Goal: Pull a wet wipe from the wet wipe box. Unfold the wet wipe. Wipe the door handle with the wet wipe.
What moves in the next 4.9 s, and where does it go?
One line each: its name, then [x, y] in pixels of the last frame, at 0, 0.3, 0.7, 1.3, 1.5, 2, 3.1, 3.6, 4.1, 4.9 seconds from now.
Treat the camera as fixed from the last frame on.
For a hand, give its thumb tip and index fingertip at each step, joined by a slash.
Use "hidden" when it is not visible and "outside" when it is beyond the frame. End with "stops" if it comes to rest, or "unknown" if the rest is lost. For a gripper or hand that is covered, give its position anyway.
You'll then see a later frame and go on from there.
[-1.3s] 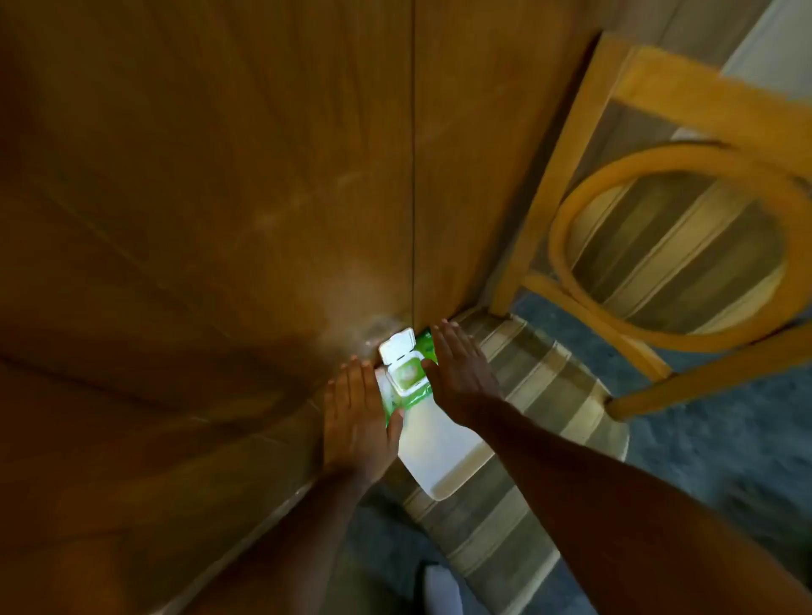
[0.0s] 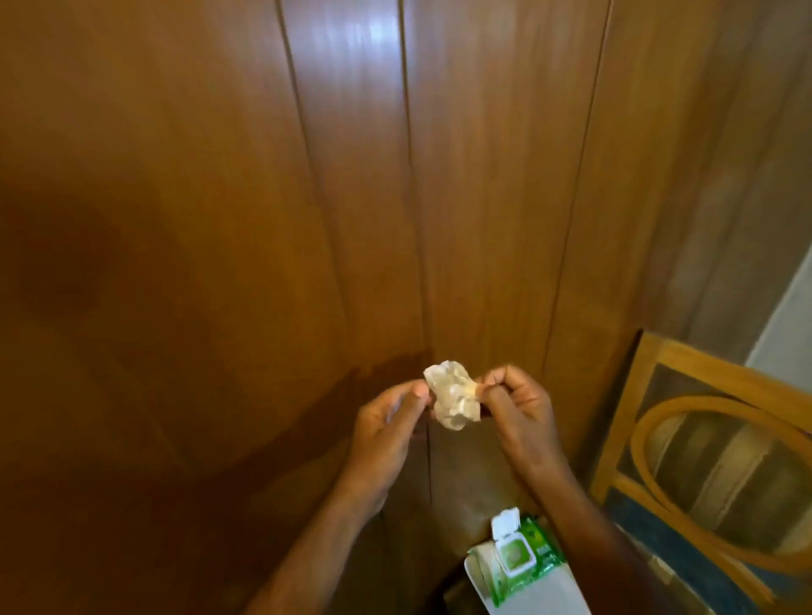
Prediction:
white wet wipe: [453, 394] [316, 405] [183, 454] [152, 510] [92, 586] outside hidden hidden outside hidden
left hand: [423, 387]/[433, 385] [276, 374]/[292, 375] [82, 393]/[117, 405] [70, 454]/[76, 463] [54, 471]/[53, 497] outside unknown
right hand: [471, 390]/[470, 399] [366, 400]/[358, 409] [261, 411]/[258, 422] [223, 354]/[215, 333] [47, 453]/[117, 456] outside unknown

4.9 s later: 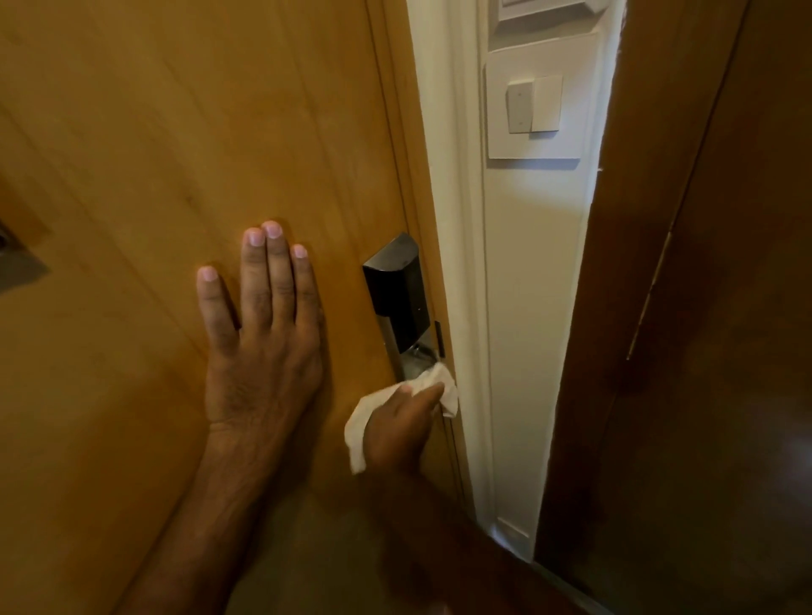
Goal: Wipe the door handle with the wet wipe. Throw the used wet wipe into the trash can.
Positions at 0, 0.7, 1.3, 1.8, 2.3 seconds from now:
white wet wipe: [387, 406] [510, 410] outside outside outside
left hand: [311, 301]/[283, 238] [358, 306]/[326, 256] outside outside outside
right hand: [418, 389]/[441, 390] [546, 389]/[532, 373] outside outside outside

